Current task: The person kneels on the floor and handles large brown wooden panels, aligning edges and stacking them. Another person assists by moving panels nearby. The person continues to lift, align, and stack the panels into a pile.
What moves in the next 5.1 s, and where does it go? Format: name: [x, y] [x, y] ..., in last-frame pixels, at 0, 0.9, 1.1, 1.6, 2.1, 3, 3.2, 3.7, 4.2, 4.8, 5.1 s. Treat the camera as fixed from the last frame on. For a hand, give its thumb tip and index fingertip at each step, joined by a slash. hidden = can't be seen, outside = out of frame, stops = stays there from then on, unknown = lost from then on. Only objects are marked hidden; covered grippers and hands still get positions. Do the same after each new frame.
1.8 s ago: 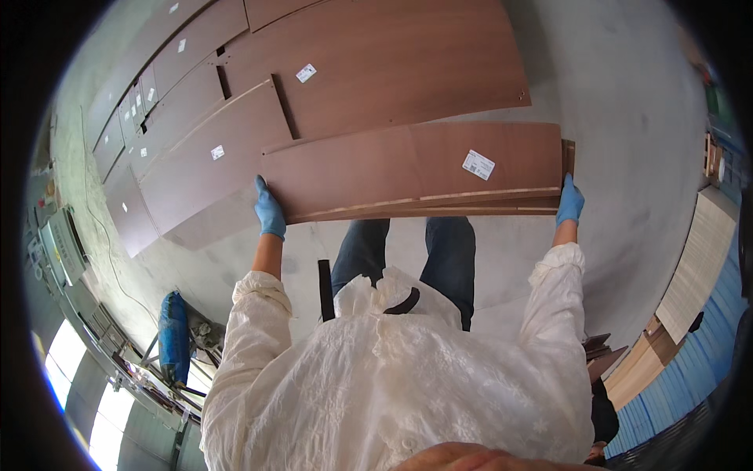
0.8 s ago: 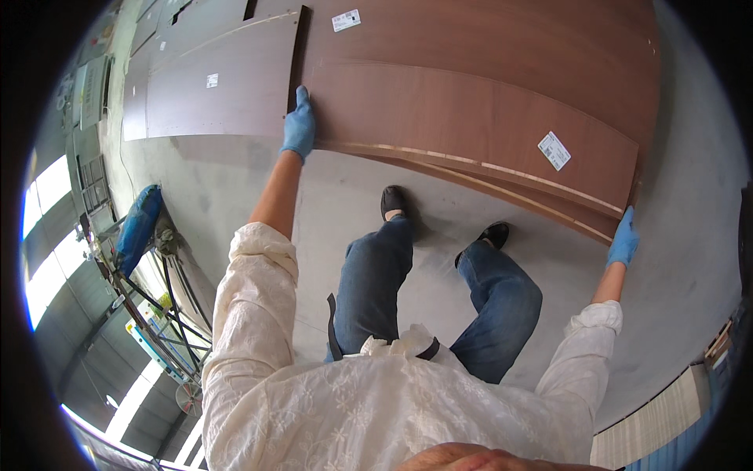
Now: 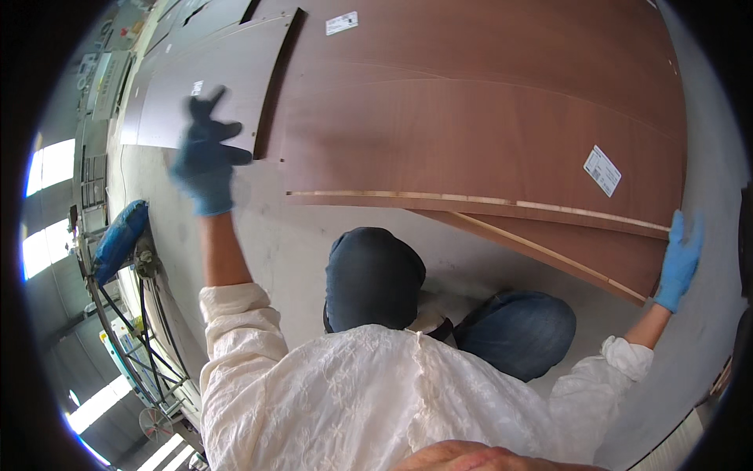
narrow brown grooved wooden panel: [494, 141] [522, 131] [521, 134] [545, 95] [544, 68] [566, 47] stops
long brown grooved wooden panel: [529, 235] [535, 231] [535, 231] [535, 231] [535, 231] [530, 218] [542, 202] [561, 112] [559, 99] [556, 89] [556, 89]
left hand: [179, 110]/[208, 83] [354, 193]/[367, 115] [353, 191]/[369, 117] [387, 104]/[405, 61] [423, 77]/[423, 39] [347, 130]/[311, 112] [354, 118]/[326, 106] [391, 43]/[367, 49] [396, 36]/[367, 39] [338, 48]/[305, 28] [334, 134]/[312, 115]
right hand: [679, 215]/[699, 210] [670, 192]/[670, 214] [672, 191]/[668, 205] [674, 184]/[672, 182] [648, 164]/[667, 146] [618, 282]/[647, 274] [629, 260]/[656, 256] [656, 177]/[675, 181] [657, 170]/[676, 172] [674, 241]/[686, 241] [639, 292]/[647, 293]

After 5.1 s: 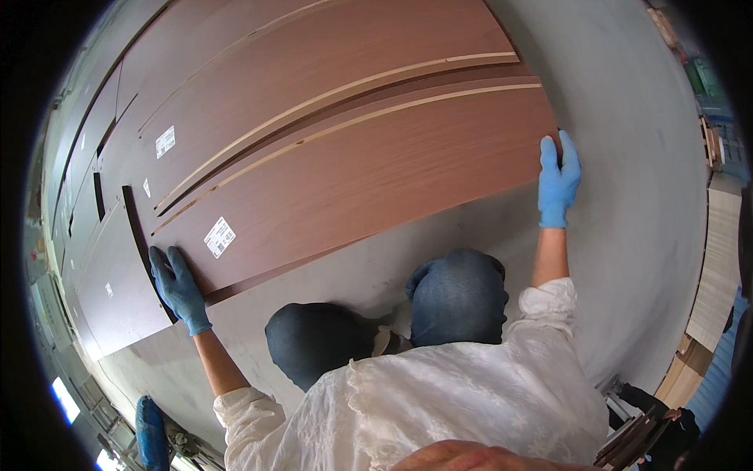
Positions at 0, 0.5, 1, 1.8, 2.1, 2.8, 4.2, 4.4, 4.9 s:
long brown grooved wooden panel: [353, 174] [356, 161] [347, 172] [342, 162] [344, 161] [351, 170] [338, 164] [329, 172] [292, 190]
left hand: [172, 252]/[155, 248] [167, 254]/[154, 250] [172, 260]/[157, 256] [202, 275]/[223, 275] [201, 278]/[221, 273] [189, 290]/[187, 297] [220, 276]/[227, 282] [215, 294]/[198, 296] [212, 291]/[181, 282]
right hand: [545, 138]/[559, 133] [544, 120]/[555, 114] [545, 120]/[554, 112] [555, 118]/[563, 111] [557, 114]/[564, 109] [568, 138]/[565, 133] [567, 134]/[571, 129] [553, 128]/[577, 112] [342, 247]/[330, 195]

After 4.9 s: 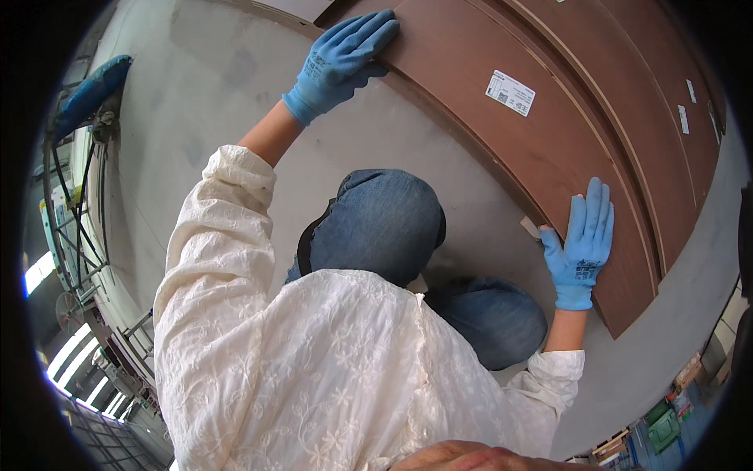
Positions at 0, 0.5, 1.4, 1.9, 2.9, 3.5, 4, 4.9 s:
long brown grooved wooden panel: [559, 147] [558, 149] [589, 200] [603, 219] [606, 231] [603, 223] [607, 229] [603, 221]
left hand: [383, 65]/[399, 25] [392, 68]/[402, 31] [530, 193]/[583, 183] [541, 210]/[592, 195] [540, 211]/[591, 181] [539, 207]/[592, 182] [541, 210]/[593, 186] [542, 206]/[597, 196]
right hand: [541, 221]/[577, 194] [546, 221]/[578, 193] [613, 338]/[615, 327] [616, 322]/[613, 313] [604, 320]/[613, 313] [594, 311]/[605, 307] [607, 320]/[615, 309] [594, 298]/[611, 301]

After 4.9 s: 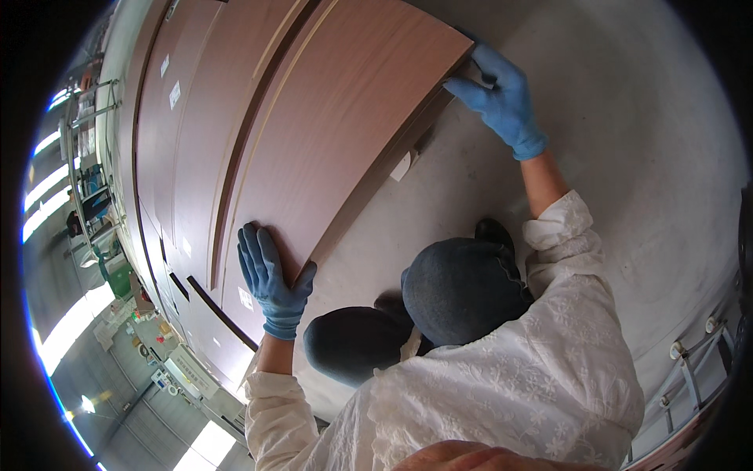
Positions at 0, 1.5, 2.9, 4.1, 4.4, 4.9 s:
long brown grooved wooden panel: [209, 115] [209, 115] [231, 109] [243, 94] [241, 90] [238, 99]
long brown grooved wooden panel: [318, 135] [329, 142] [358, 147] stops
left hand: [310, 255]/[262, 228] [314, 257]/[264, 228] [219, 200]/[202, 188] [237, 197]/[206, 184] stops
right hand: [447, 84]/[450, 38] [465, 75]/[464, 39] outside outside outside outside

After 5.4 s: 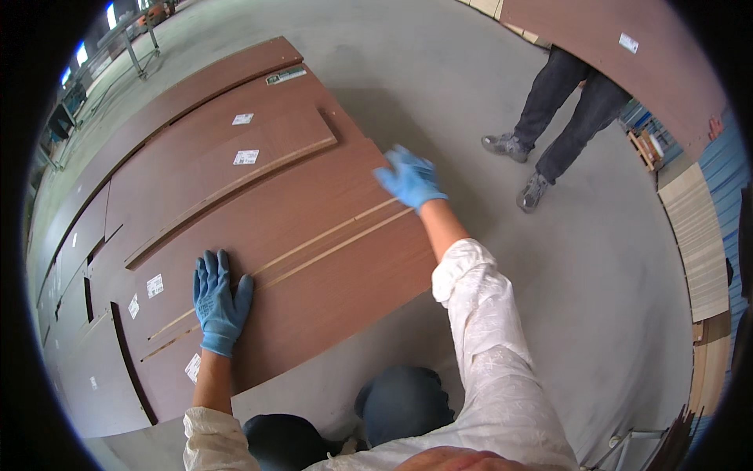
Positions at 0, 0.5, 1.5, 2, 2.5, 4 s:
narrow brown grooved wooden panel: [206, 177] [206, 177] [205, 173] [206, 168] [214, 231] [285, 262]
long brown grooved wooden panel: [273, 214] [239, 234] [236, 242] [236, 242] [236, 242] [258, 350]
long brown grooved wooden panel: [312, 300] [312, 300] [312, 300] [312, 300] [312, 300] [309, 368]
left hand: [242, 281]/[217, 253] [257, 272]/[225, 248] [141, 243]/[128, 252] [121, 236]/[117, 233] [140, 315]/[135, 308] [148, 369]/[141, 368]
right hand: [380, 175]/[393, 168] [380, 211]/[388, 184] [331, 140]/[350, 124] [349, 114]/[358, 105] [411, 170]/[418, 156] [459, 232]/[471, 220]

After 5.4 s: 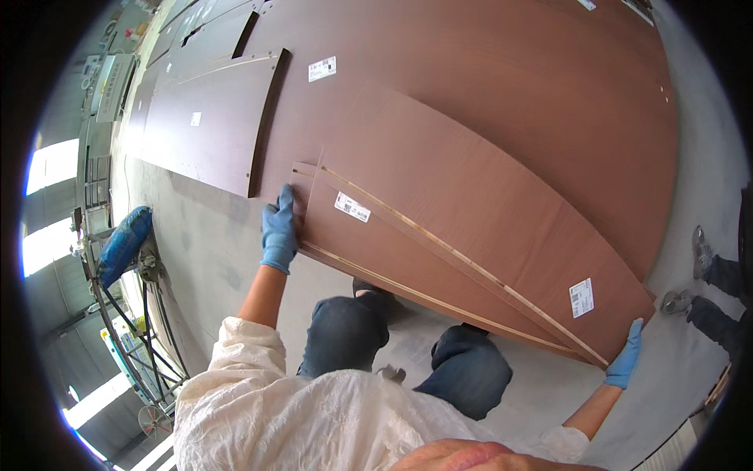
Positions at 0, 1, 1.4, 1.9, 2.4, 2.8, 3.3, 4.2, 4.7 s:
narrow brown grooved wooden panel: [494, 212] outside outside outside outside outside outside outside outside
long brown grooved wooden panel: [429, 265] outside outside outside outside [236, 467] [224, 456] [204, 443] [211, 445]
left hand: [288, 185]/[289, 210] [153, 281]/[184, 268] [104, 217]/[142, 204] [72, 184]/[108, 175] [83, 207]/[124, 205] [99, 257]/[132, 266] [97, 245]/[134, 252] [90, 229]/[126, 237] [95, 232]/[133, 237]
right hand: [638, 320]/[628, 311] outside unknown

